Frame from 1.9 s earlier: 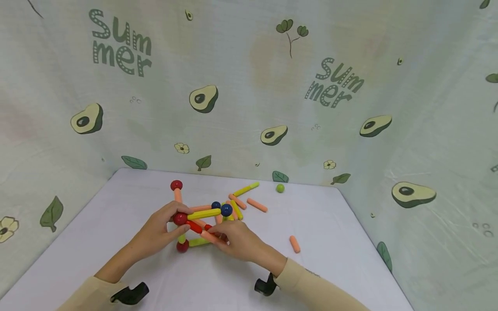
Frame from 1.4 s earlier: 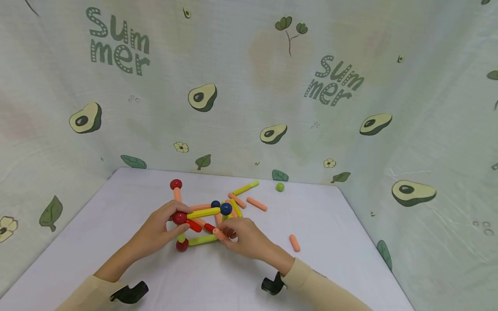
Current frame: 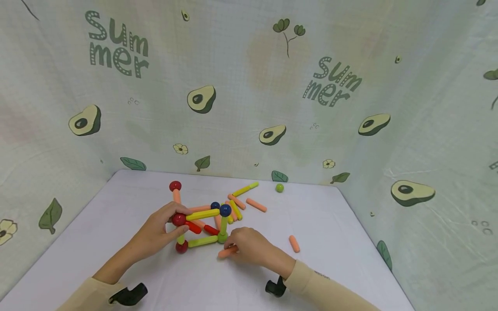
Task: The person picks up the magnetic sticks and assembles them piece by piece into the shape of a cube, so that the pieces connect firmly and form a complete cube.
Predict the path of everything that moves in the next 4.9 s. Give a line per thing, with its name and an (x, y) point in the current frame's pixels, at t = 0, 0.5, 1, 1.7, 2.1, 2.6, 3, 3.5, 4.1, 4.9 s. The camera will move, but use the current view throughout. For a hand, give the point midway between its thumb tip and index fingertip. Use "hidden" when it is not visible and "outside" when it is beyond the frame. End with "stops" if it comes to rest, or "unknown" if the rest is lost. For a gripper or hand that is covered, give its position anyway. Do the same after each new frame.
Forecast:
peach magnetic stick: (228, 252) (214, 240) (209, 237) (207, 232) (208, 229) (209, 227) (205, 229) (194, 231) (192, 231) hidden
left hand: (188, 224) (188, 225) (187, 225) (187, 224) (188, 224) (186, 221) (179, 216) (175, 208) (188, 216) (203, 228)
right hand: (226, 257) (209, 244) (205, 240) (204, 234) (205, 233) (224, 232) (220, 241) (210, 250) (218, 235) (227, 232)

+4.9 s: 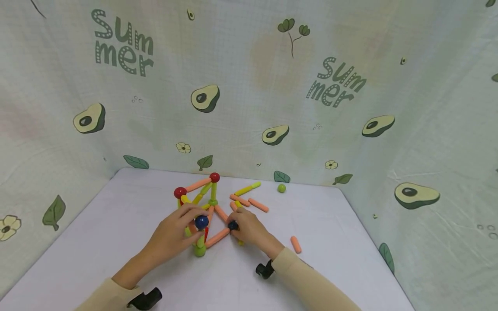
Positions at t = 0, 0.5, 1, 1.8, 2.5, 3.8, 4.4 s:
long yellow magnetic stick: (241, 242) (242, 236) (242, 230) (249, 232) (241, 222) (207, 208) (210, 207)
left hand: (205, 227) (188, 218) (188, 217) (188, 217) (188, 217) (195, 216) (198, 216)
right hand: (229, 231) (226, 239) (237, 236) (250, 236) (242, 228) (210, 214) (252, 201)

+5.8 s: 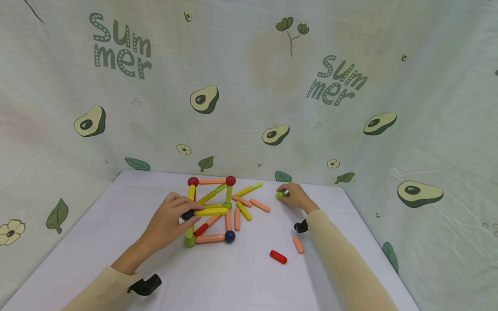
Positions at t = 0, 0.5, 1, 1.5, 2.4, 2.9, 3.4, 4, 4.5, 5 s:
green magnetic ball: (280, 195) (265, 198) (241, 208) (234, 211) stops
yellow magnetic stick: (244, 211) (244, 211) (244, 211) (244, 211) (244, 211) (244, 211) (243, 209) (253, 218) (246, 220) (238, 222)
left hand: (200, 218) (201, 218) (201, 218) (203, 218) (220, 218) stops
right hand: (281, 196) (266, 201) (239, 211) (233, 214) (234, 214) (245, 212) (244, 213) (253, 221) (247, 227) (237, 229)

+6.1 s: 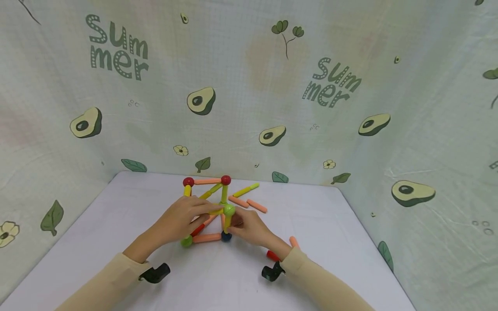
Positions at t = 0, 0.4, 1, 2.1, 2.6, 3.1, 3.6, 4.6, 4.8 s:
long yellow magnetic stick: (216, 212) (206, 209) stops
short red magnetic stick: (273, 256) (273, 256) (273, 256) (272, 254) (271, 254) (270, 252) (228, 230) (197, 221) (197, 221)
left hand: (215, 218) (199, 214) (197, 215) (197, 216) stops
right hand: (225, 226) (225, 225) (227, 225) (272, 260) (270, 257) (269, 257) (226, 236) (197, 225) (196, 224)

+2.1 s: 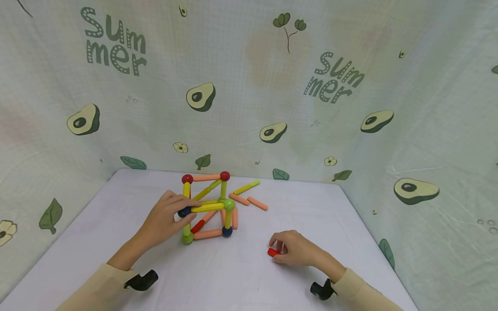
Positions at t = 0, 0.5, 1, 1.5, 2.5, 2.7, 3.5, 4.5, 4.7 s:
short red magnetic stick: (273, 252) (272, 252) (271, 250) (229, 229) (198, 219) stops
right hand: (273, 257) (271, 255) (270, 255) (227, 234) (197, 223) (196, 222) (222, 230) (256, 204) (257, 205)

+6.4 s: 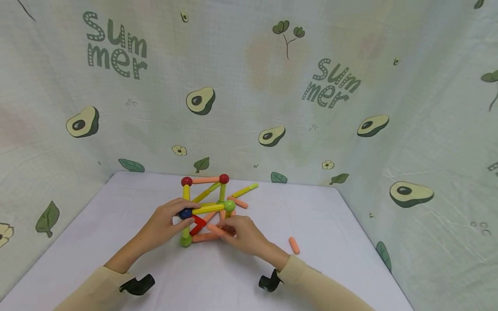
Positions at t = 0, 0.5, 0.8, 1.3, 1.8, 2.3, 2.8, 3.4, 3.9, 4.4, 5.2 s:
long yellow magnetic stick: (208, 209) (207, 209) (207, 209) (206, 209) (206, 208) (201, 206) (202, 208) (198, 210) (190, 202) (181, 194) (181, 194)
green magnetic ball: (230, 206) (229, 206) (228, 206) (227, 205) (227, 204) (223, 206) (215, 211) (211, 213) (201, 215) (190, 215) (184, 214)
yellow magnetic stick: (228, 215) (227, 215) (227, 214) (226, 214) (226, 216) (221, 223) (214, 227) (209, 229) (200, 231) (188, 231) (184, 231)
peach magnetic stick: (217, 231) (215, 230) (213, 228) (211, 227) (212, 228) (207, 226) (202, 232) (199, 235) hidden hidden hidden
left hand: (196, 217) (196, 217) (195, 218) (193, 218) (193, 217) (187, 212) (203, 216) (206, 219) (200, 220) (190, 219) (186, 219)
right hand: (216, 236) (214, 236) (213, 234) (210, 232) (222, 228) (221, 227) (214, 232) (230, 203) (227, 210) (226, 220) (243, 206)

